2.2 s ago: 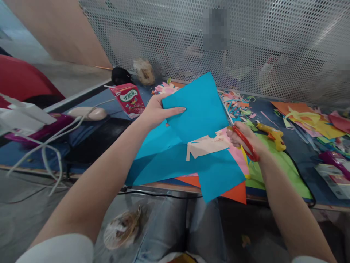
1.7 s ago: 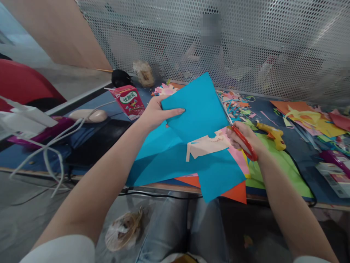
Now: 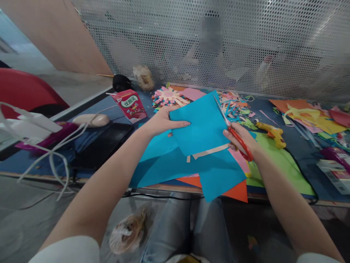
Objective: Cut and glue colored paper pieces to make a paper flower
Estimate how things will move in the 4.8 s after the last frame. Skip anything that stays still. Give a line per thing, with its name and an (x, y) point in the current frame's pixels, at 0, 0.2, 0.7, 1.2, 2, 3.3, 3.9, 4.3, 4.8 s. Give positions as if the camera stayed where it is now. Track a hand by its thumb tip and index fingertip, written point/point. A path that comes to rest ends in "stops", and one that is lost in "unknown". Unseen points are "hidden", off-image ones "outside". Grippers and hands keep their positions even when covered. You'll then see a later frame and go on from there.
red and yellow handled scissors: (230, 128) (229, 127) (229, 127) (237, 121) (244, 116) (227, 129) stops
large blue paper sheet: (199, 123) (199, 123) (202, 129) (197, 118) (202, 108) (185, 91) (184, 90) (187, 92) (189, 94)
left hand: (191, 125)/(189, 123) (192, 126)/(189, 123) (194, 130)/(188, 128) (191, 119)/(187, 112) (198, 120)/(196, 104) (188, 107)/(177, 87) (188, 107)/(176, 85) (189, 108)/(178, 86) (189, 110)/(179, 87)
right hand: (219, 131)/(230, 134) (218, 132)/(231, 134) (217, 130)/(229, 134) (224, 120)/(233, 125) (224, 125)/(237, 122) (217, 134)/(227, 133) (216, 133)/(228, 133) stops

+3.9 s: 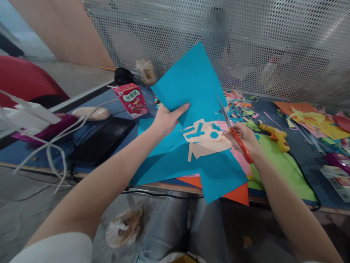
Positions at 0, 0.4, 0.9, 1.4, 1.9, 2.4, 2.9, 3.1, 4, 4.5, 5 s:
red and yellow handled scissors: (231, 129) (231, 130) (231, 130) (232, 129) (232, 128) (232, 128) (234, 128) (235, 127) (229, 135) stops
large blue paper sheet: (189, 86) (191, 88) (194, 91) (196, 94) (199, 100) (202, 108) (193, 99) (185, 93) (183, 105) (180, 106) (178, 103)
left hand: (192, 104)/(181, 81) (193, 105)/(182, 82) (193, 108)/(183, 83) (196, 112)/(188, 90) (198, 116)/(191, 93) (201, 121)/(198, 99) (188, 104)/(185, 95) (175, 92)/(170, 86) (176, 106)/(173, 101) (173, 107)/(170, 105) (172, 101)/(169, 101)

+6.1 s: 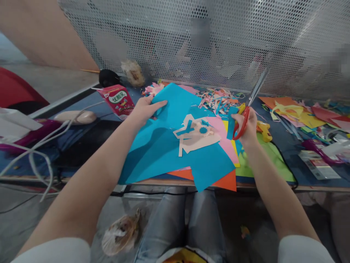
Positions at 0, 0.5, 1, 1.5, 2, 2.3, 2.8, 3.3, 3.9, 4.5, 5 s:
red and yellow handled scissors: (247, 107) (238, 112) (232, 111) (238, 111) (218, 119) (220, 118) (219, 118) (230, 111) (227, 112) (222, 116) (222, 115)
large blue paper sheet: (175, 106) (170, 121) stops
small blue paper rectangle: (232, 124) (226, 129) (222, 130) (223, 122) (207, 123) (202, 124) (201, 125) (209, 127) (208, 131) (205, 137) (204, 136)
thin blue paper scrap: hidden (204, 124) (214, 102) (219, 104) stops
left hand: (166, 103)/(164, 107) (202, 125)/(209, 116) (210, 105)/(213, 100) (218, 119)/(226, 97) (209, 126)/(207, 113) (204, 124)/(201, 115) (203, 123)/(198, 119) (210, 133)/(206, 136) (209, 141)/(199, 142) (208, 124)/(206, 129) (206, 128)/(203, 123)
right hand: (231, 113)/(243, 116) (227, 117)/(236, 114) (225, 117)/(233, 115) (227, 112)/(233, 114) (209, 122)/(217, 121) (206, 125)/(214, 121) (204, 129)/(214, 122) (210, 122)/(221, 119) (206, 126)/(220, 119) (203, 132)/(217, 123) (203, 130)/(217, 122)

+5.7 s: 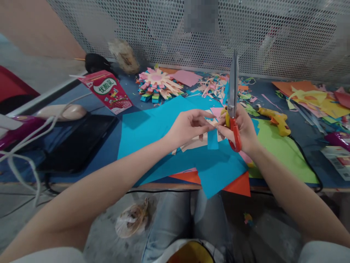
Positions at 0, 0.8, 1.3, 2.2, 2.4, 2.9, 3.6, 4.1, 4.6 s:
red and yellow handled scissors: (232, 110) (233, 111) (223, 123) stops
small blue paper rectangle: (213, 137) (209, 118) (188, 92) (190, 93) (190, 95) (189, 96) (190, 96) (192, 97) (192, 99)
left hand: (218, 130)/(215, 120) (211, 115)/(201, 112) (192, 89)/(179, 96) (193, 92)/(182, 97) (182, 83)/(182, 92) (183, 83)/(184, 92) (184, 83)/(185, 91) (187, 85)/(187, 93) (189, 87)/(188, 97)
right hand: (211, 129)/(227, 117) (211, 127)/(225, 116) (211, 133)/(221, 126) (210, 134)/(223, 129) (210, 135)/(223, 130) (209, 137)/(224, 131) stops

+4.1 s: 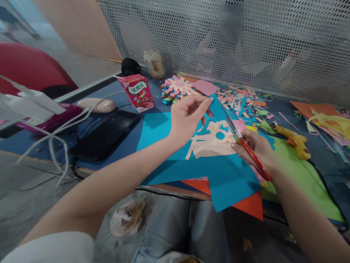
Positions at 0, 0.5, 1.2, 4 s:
red and yellow handled scissors: (240, 138) (239, 137) (239, 138) (262, 125)
small blue paper rectangle: (217, 109) (218, 110) (221, 113) (238, 125)
left hand: (216, 98)/(212, 105) (218, 100)/(214, 108) (221, 103)/(215, 112) (241, 135)/(232, 135)
right hand: (227, 147)/(242, 146) (226, 146)/(241, 146) (226, 145)/(241, 146) (231, 137)/(250, 132)

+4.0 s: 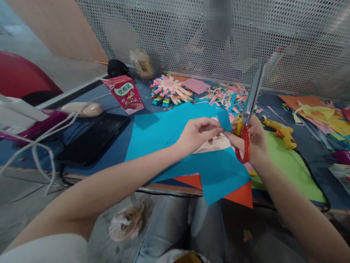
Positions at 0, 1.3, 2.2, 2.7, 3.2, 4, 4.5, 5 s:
red and yellow handled scissors: (246, 118) (229, 133) (228, 134) (227, 134) (227, 134) (227, 133) (229, 133) (235, 127)
small blue paper rectangle: (224, 120) (201, 95) (201, 97) (201, 98) (201, 100) (205, 107) (212, 112) (214, 119)
left hand: (227, 129)/(220, 130) (208, 106)/(201, 110) (210, 110)/(201, 111) (211, 110)/(201, 111) (204, 100)/(197, 109) (212, 106)/(204, 115) (216, 112)/(209, 120) (216, 112)/(208, 120)
right hand: (218, 131)/(237, 126) (215, 144)/(226, 138) (215, 143)/(227, 140) (214, 140)/(231, 142) (214, 140)/(231, 143) (213, 140)/(230, 142) (214, 139)/(229, 141) (223, 129)/(236, 135)

